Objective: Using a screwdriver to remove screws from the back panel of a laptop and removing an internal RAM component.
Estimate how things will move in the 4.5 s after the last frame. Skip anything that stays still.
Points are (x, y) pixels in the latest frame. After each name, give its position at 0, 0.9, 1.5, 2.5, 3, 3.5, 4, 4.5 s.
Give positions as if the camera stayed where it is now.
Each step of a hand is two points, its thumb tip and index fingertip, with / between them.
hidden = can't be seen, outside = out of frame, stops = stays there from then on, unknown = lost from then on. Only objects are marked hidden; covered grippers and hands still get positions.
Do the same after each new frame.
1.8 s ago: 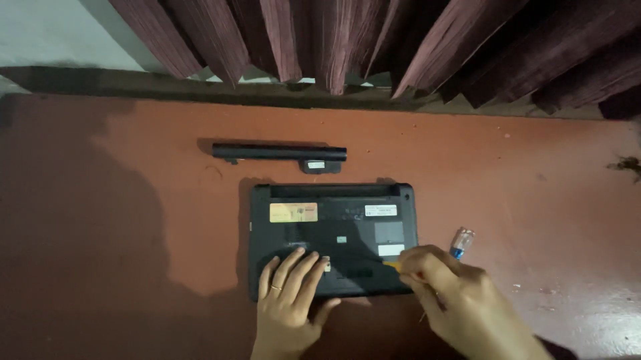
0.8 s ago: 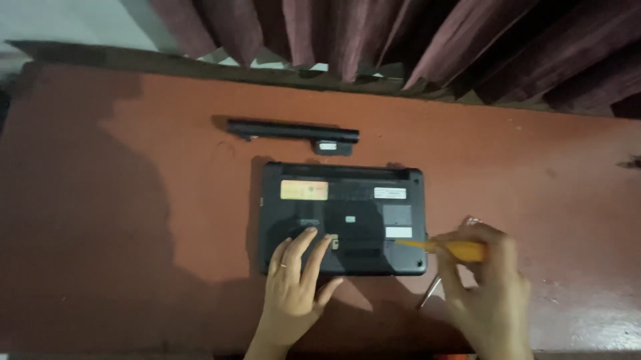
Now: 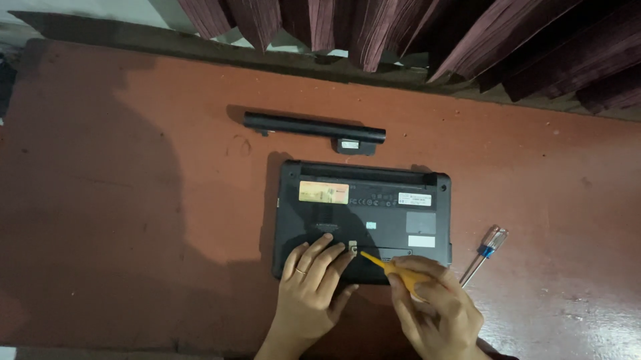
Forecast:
yellow screwdriver with red cap: (401, 274) (374, 258) (385, 253) (389, 236) (411, 267) (393, 277) (384, 275) (388, 268)
left hand: (357, 283)/(351, 253) (358, 285)/(347, 249) (366, 293)/(345, 234) (379, 267)/(380, 239) (380, 245)/(402, 252) (378, 277)/(385, 249) (373, 270)/(385, 258) (371, 266)/(384, 250)
right hand: (391, 281)/(413, 301) (392, 295)/(381, 261) (359, 243)/(409, 254) (373, 249)/(400, 227) (415, 281)/(385, 270) (408, 296)/(375, 289) (383, 291)/(368, 272) (391, 300)/(366, 253)

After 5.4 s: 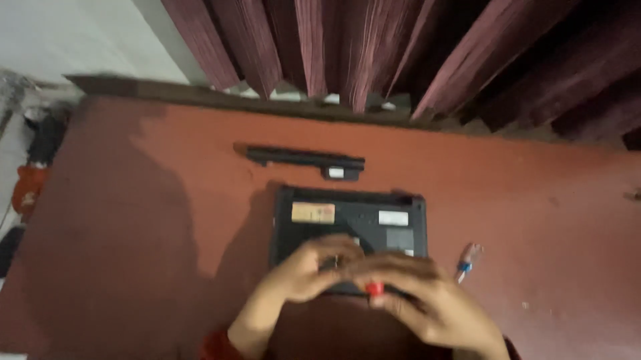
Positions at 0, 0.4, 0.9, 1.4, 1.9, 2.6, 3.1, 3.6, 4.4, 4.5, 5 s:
yellow screwdriver with red cap: (372, 287) (367, 272) (365, 288) (367, 252) (403, 260) (449, 270) (447, 271) (436, 276) (441, 250) stops
left hand: (353, 271)/(362, 268) (352, 288)/(362, 271) (348, 270)/(362, 274) (357, 277)/(358, 250) (356, 269)/(367, 265) (364, 302)/(353, 269) (376, 305)/(372, 277) (372, 296)/(382, 271) (353, 292)/(359, 277) (351, 292)/(356, 275) (342, 295)/(330, 241)
right hand: (366, 299)/(347, 276) (348, 274)/(377, 270) (353, 299)/(348, 273) (342, 247)/(363, 232) (365, 280)/(347, 261) (450, 242)/(460, 241) (440, 238)/(453, 256) (434, 242)/(438, 236) (362, 298)/(367, 273) (363, 299)/(369, 272) (392, 279)/(393, 266)

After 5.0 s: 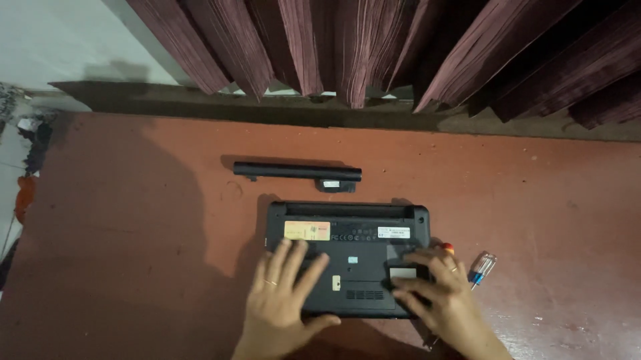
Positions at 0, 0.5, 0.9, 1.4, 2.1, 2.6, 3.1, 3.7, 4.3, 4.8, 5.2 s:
yellow screwdriver with red cap: (444, 266) (444, 266) (444, 266) (444, 266) (474, 262) (433, 288) (442, 313) (419, 299) (413, 300) (412, 297) (414, 308)
left hand: (340, 318)/(325, 258) (317, 267)/(302, 217) (303, 245)/(295, 213) (297, 238)/(294, 212) (409, 321)/(399, 259) (368, 310)/(361, 281) (370, 316)/(363, 279) (370, 313)/(363, 277) (404, 297)/(416, 296) (422, 305)/(428, 267) (422, 300)/(421, 274)
right hand: (393, 296)/(394, 282) (395, 254)/(405, 252) (378, 224)/(387, 219) (392, 231)/(391, 223) (477, 246)/(482, 229) (415, 285)/(448, 300) (421, 302)/(429, 287) (400, 310)/(412, 294) (427, 321)/(419, 327) (444, 309)/(421, 307) (420, 325)/(409, 302)

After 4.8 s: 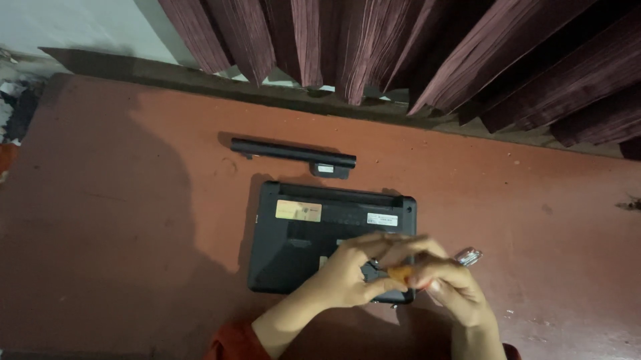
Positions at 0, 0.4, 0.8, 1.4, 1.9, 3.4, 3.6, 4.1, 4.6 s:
yellow screwdriver with red cap: (401, 274) (402, 285) (408, 275) (411, 252) (399, 266) (411, 258) (404, 266) (417, 269) (425, 275)
left hand: (408, 286)/(417, 251) (407, 284)/(409, 259) (396, 280)/(407, 265) (390, 266)/(406, 241) (402, 280)/(394, 261) (396, 266)/(406, 249) (399, 275)/(400, 261) (367, 289)/(370, 252) (337, 295)/(327, 265)
right hand: (429, 288)/(408, 285) (406, 302)/(398, 278) (434, 282)/(414, 284) (435, 259)/(429, 254) (410, 280)/(409, 276) (429, 259)/(425, 257) (409, 281)/(415, 267) (437, 275)/(437, 284) (422, 286)/(443, 286)

